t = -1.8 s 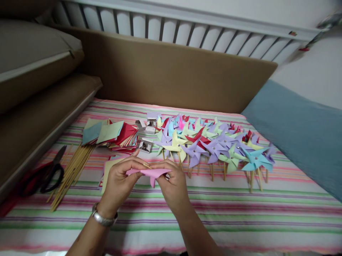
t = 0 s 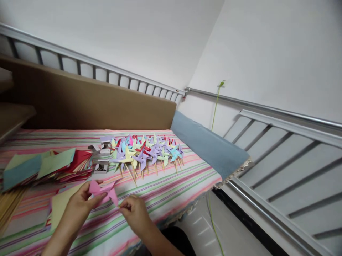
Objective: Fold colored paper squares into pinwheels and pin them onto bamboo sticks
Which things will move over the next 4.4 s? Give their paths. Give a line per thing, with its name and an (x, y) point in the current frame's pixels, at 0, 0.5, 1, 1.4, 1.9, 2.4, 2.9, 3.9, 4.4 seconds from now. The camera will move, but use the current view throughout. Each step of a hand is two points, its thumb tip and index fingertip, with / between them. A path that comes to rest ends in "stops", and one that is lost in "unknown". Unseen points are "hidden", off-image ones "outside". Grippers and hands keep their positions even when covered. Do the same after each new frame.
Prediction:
pink paper pinwheel on a stick: (105, 191) (147, 164) (150, 157) (153, 159) stops
pale yellow pinwheel paper: (61, 203) (61, 203) (61, 203) (61, 203) (61, 203) (61, 203) (62, 211) (79, 180) (92, 177)
left hand: (107, 193)/(102, 180) (87, 191)/(84, 179) (60, 192)/(60, 180) outside outside outside outside (56, 185)/(59, 187) (92, 177)/(95, 172)
right hand: (120, 210)/(118, 209) (147, 180)/(147, 182) (153, 171)/(154, 171) (126, 182)/(126, 181) (59, 171)/(56, 164) (56, 177)/(56, 171) (66, 227)/(66, 206) (99, 177)/(97, 176) (103, 187)/(96, 188)

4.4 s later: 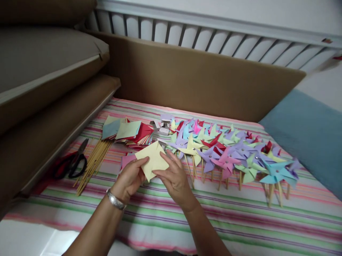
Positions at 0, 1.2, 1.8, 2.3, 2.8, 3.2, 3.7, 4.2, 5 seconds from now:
pale yellow pinwheel paper: (152, 159) (154, 159) (157, 163) (159, 165) (161, 170) (162, 167) (147, 159) (156, 162) (158, 165)
left hand: (151, 157)/(155, 152) (155, 160)/(155, 155) (160, 164)/(161, 161) (163, 167)/(162, 160) (164, 170)/(164, 164) (163, 168)/(163, 166) (148, 160)/(147, 158) (158, 166)/(157, 165) (162, 171)/(159, 171)
right hand: (161, 173)/(154, 171) (159, 170)/(157, 171) (162, 168)/(162, 169) (162, 168)/(163, 167) (164, 170)/(168, 155) (166, 167)/(169, 154) (160, 176)/(154, 168) (160, 170)/(160, 171) (161, 172)/(163, 172)

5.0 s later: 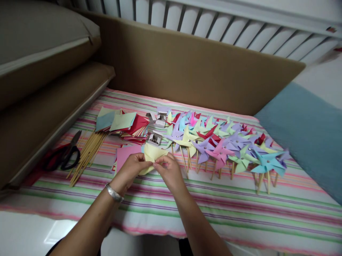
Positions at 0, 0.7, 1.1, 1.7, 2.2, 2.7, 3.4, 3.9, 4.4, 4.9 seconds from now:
pale yellow pinwheel paper: (153, 156) (161, 170) (162, 160) (154, 157) (143, 153) (152, 158) (152, 160) (156, 166) (164, 163) (158, 161)
left hand: (155, 162)/(153, 162) (157, 176)/(157, 176) (157, 159)/(157, 157) (153, 155)/(152, 154) (143, 151)/(143, 148) (155, 159)/(153, 159) (156, 162)/(154, 162) (157, 169)/(154, 170) (161, 163)/(160, 155) (161, 159)/(162, 157)
right hand: (155, 163)/(157, 163) (160, 173)/(156, 156) (163, 160)/(164, 148) (163, 156)/(167, 145) (155, 164)/(150, 162) (156, 162)/(155, 163) (157, 162)/(157, 163) (160, 166)/(160, 152) (165, 161)/(166, 150) (161, 157)/(165, 149)

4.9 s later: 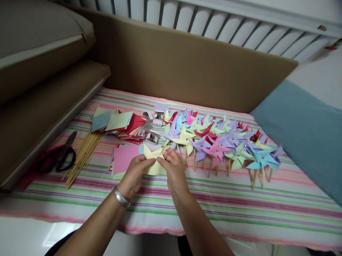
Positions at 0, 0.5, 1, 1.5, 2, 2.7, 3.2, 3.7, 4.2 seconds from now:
pale yellow pinwheel paper: (155, 160) (141, 154) (141, 154) (141, 154) (147, 158) (148, 160) (149, 157) (152, 159) (140, 154)
left hand: (157, 158)/(159, 156) (142, 151)/(142, 150) (141, 152)/(140, 150) (144, 153)/(143, 151) (152, 160)/(152, 156) (153, 161)/(151, 161) (149, 157)/(149, 156) (154, 160)/(153, 159) (141, 156)/(141, 151)
right hand: (158, 156)/(161, 148) (153, 161)/(151, 151) (152, 165)/(146, 160) (151, 163)/(148, 161) (153, 162)/(152, 162) (153, 161)/(153, 162) (156, 157)/(157, 153) (154, 160)/(161, 146) (156, 154)/(163, 142)

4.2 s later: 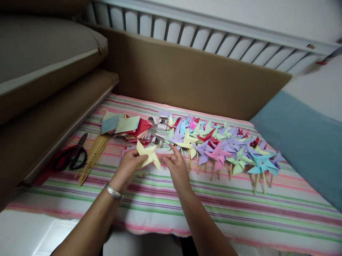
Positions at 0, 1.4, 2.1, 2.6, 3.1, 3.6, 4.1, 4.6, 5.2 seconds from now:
pale yellow pinwheel paper: (149, 154) (115, 145) (119, 149) (128, 150) (151, 151) (166, 152) stops
small metal pin: hidden hidden (158, 168) (157, 168) (161, 155) (168, 157) stops
left hand: (150, 155)/(150, 152) (115, 148)/(118, 142) (119, 151)/(122, 146) (128, 152)/(131, 148) (153, 151)/(152, 148) (170, 153)/(168, 150) stops
right hand: (163, 155)/(169, 144) (160, 144)/(159, 145) (162, 168)/(160, 168) (160, 167)/(157, 169) (163, 155)/(161, 156) (171, 156)/(169, 157) stops

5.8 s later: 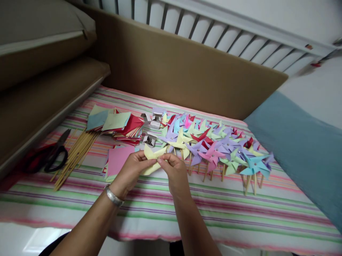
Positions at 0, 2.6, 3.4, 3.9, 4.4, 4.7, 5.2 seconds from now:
pale yellow pinwheel paper: (154, 158) (44, 181) (163, 174) (168, 171) (163, 170) (162, 170) (159, 170)
left hand: (159, 159)/(159, 154) (38, 180)/(46, 175) (153, 170)/(156, 172) (159, 163)/(160, 163) (154, 162)/(154, 162) (153, 162)/(154, 162) (150, 162)/(150, 163)
right hand: (159, 159)/(159, 160) (82, 136)/(83, 133) (161, 160)/(158, 160) (163, 160)/(159, 160) (159, 161)/(156, 161) (158, 161)/(156, 161) (154, 161)/(153, 161)

